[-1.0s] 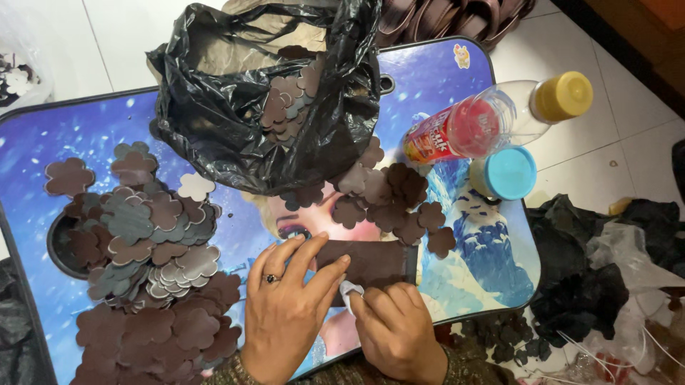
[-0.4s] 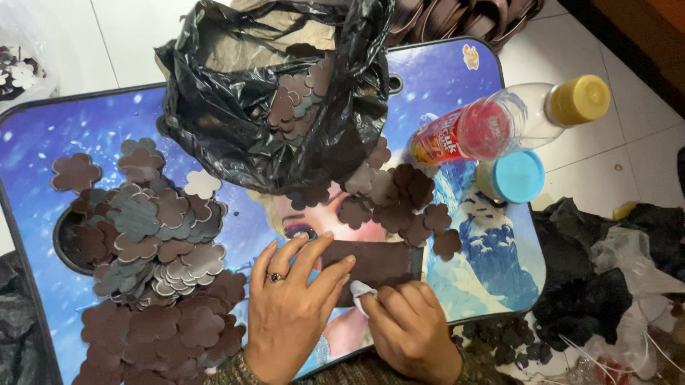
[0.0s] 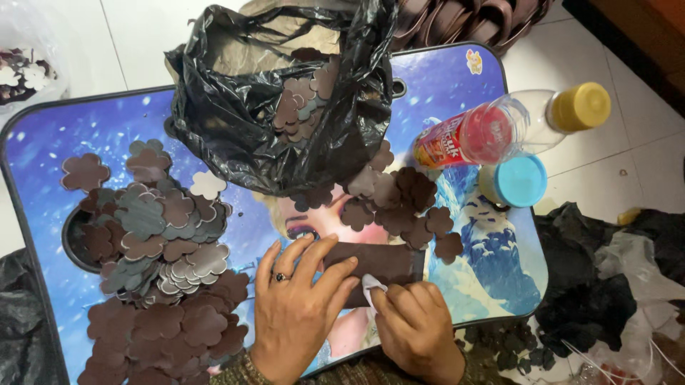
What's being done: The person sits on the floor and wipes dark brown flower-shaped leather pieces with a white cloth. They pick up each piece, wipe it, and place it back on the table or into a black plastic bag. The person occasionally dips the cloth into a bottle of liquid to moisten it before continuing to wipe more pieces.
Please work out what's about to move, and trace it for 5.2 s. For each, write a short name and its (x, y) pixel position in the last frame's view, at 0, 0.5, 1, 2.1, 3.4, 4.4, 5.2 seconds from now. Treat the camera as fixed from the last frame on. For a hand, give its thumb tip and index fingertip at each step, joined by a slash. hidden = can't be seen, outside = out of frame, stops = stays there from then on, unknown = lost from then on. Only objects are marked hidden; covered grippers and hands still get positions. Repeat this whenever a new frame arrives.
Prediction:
white cloth: (371, 286) (414, 273) (424, 260) (416, 253) (418, 260) (411, 266) (386, 260)
dark brown leather flower: (359, 278) (351, 260) hidden hidden hidden hidden hidden
dark brown leather flower: hidden hidden hidden hidden (150, 169) (368, 260) (368, 263)
left hand: (352, 284)/(349, 257) (359, 273)/(360, 261) (342, 216)/(339, 204) (199, 186)/(176, 169) (155, 173)/(122, 161) (368, 324)/(367, 291) (371, 317)/(362, 275)
right hand: (383, 308)/(376, 286) (413, 285)/(414, 269) (423, 268)/(420, 256) (415, 264)/(415, 254) (415, 271)/(413, 257) (412, 281)/(408, 264) (394, 292)/(389, 268)

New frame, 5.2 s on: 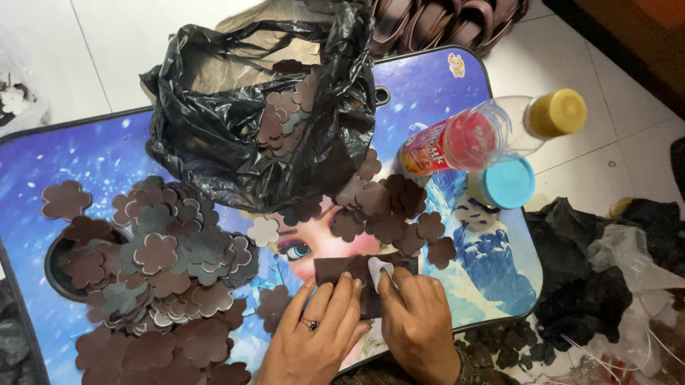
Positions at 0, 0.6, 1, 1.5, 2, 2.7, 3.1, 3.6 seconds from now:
white cloth: (379, 268) (376, 274) (366, 277) (359, 266) (357, 252) (377, 284) (366, 249) (598, 134)
left hand: (367, 326)/(355, 284) (364, 326)/(351, 286) (363, 327)/(351, 289) (363, 325)/(350, 289) (362, 326)/(350, 290) (364, 324)/(354, 282) (364, 325)/(353, 283) (353, 285)/(351, 260)
right hand: (389, 300)/(382, 277) (383, 305)/(379, 272) (376, 310)/(366, 275) (369, 296)/(361, 260) (372, 281)/(361, 253) (386, 308)/(378, 284) (380, 275)/(367, 249) (587, 156)/(602, 122)

